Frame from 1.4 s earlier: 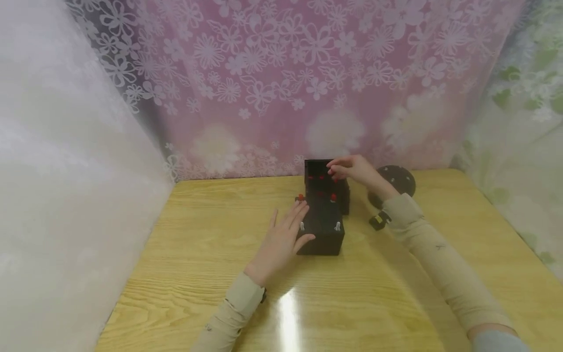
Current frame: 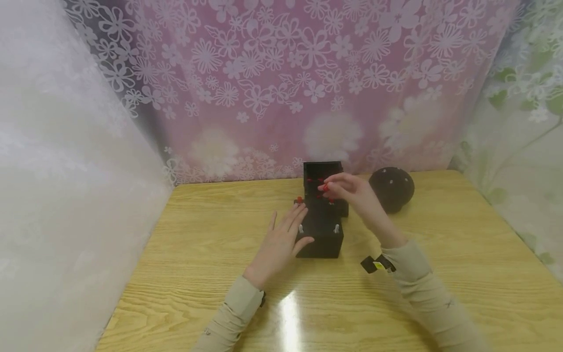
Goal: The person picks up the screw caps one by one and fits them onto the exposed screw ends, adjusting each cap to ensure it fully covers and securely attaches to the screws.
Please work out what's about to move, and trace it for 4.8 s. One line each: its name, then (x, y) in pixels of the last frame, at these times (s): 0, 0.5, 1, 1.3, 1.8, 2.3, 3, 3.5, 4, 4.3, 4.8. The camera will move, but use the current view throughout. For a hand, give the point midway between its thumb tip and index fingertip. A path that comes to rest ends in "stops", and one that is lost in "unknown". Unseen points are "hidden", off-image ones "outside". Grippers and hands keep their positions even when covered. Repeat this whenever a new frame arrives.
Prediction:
red screw cap: (324, 188) (314, 200) (307, 209) (304, 215) (302, 223) stops
right hand: (331, 184) (320, 196) (312, 206) (309, 212) (306, 220) (305, 222) (310, 213) (323, 198) (333, 168) (329, 165) (315, 174)

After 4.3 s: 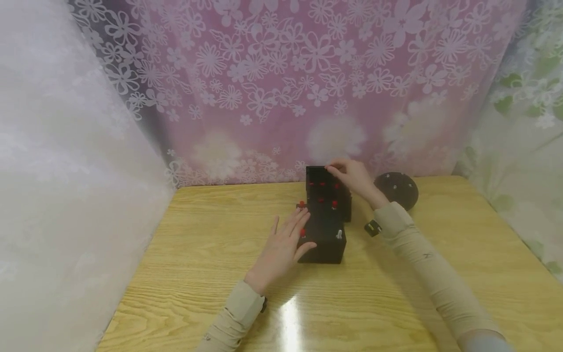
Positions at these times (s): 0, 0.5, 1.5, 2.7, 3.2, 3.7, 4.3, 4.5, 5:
red screw cap: (311, 184) hidden hidden hidden (320, 174) (331, 171) (346, 183) (350, 192) (347, 212)
right hand: (332, 169) (318, 178) (320, 184) (317, 181) (324, 170) (336, 167) (352, 182) (356, 190) (353, 210)

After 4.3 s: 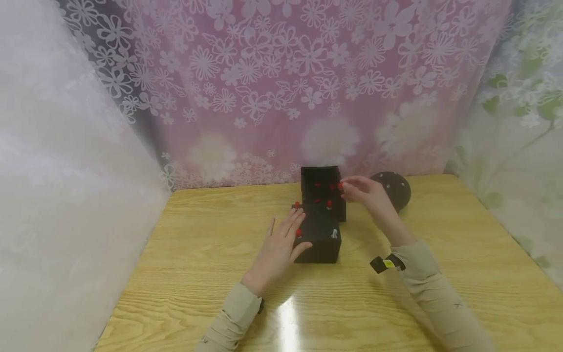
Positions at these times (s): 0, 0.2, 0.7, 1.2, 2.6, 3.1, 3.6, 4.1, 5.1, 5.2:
red screw cap: (340, 186) (343, 195) (340, 214) (336, 226) (334, 230) (334, 233) (334, 233) (334, 233) (333, 235) (330, 235)
right hand: (346, 184) (350, 193) (347, 213) (342, 224) (342, 228) (346, 213) (338, 232) (335, 233) (333, 235) (331, 236)

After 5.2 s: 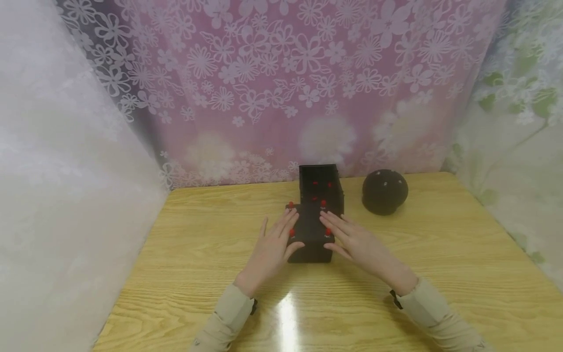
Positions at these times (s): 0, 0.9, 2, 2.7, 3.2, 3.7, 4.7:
red screw cap: (292, 232) (270, 234) (256, 225) (254, 209) (253, 202) (252, 197) (253, 190)
red screw cap: (328, 231) (306, 232) (290, 222) (286, 207) (284, 199) (283, 195) (281, 189)
left hand: (306, 229) (285, 231) (270, 224) (268, 208) (267, 200) (265, 198) (264, 191)
right hand: (329, 232) (307, 234) (293, 223) (288, 209) (288, 201) (286, 197) (285, 191)

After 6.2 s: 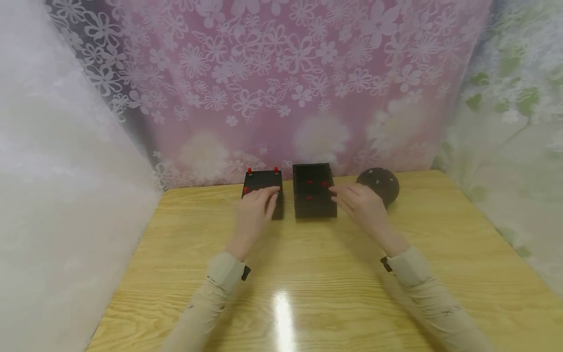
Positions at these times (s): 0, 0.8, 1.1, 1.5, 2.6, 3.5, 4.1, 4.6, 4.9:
left hand: (284, 191) (344, 179) (363, 177) (375, 180) (374, 188) (371, 197) (369, 203) stops
right hand: (338, 194) (394, 179) (395, 180) (393, 181) (391, 186) (390, 196) (388, 203) stops

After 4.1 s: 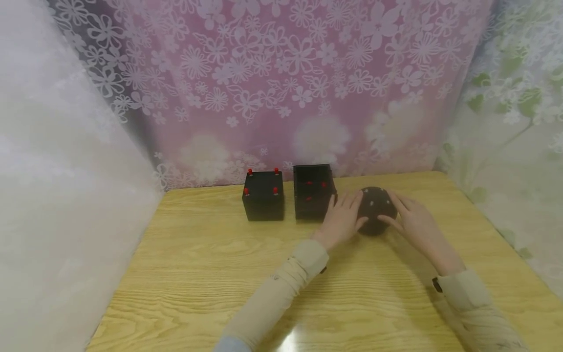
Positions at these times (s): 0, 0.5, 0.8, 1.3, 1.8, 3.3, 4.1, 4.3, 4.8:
right hand: (388, 204) (387, 208) (389, 208) (391, 204) (391, 209) (373, 221) (357, 221) (351, 221) (340, 222)

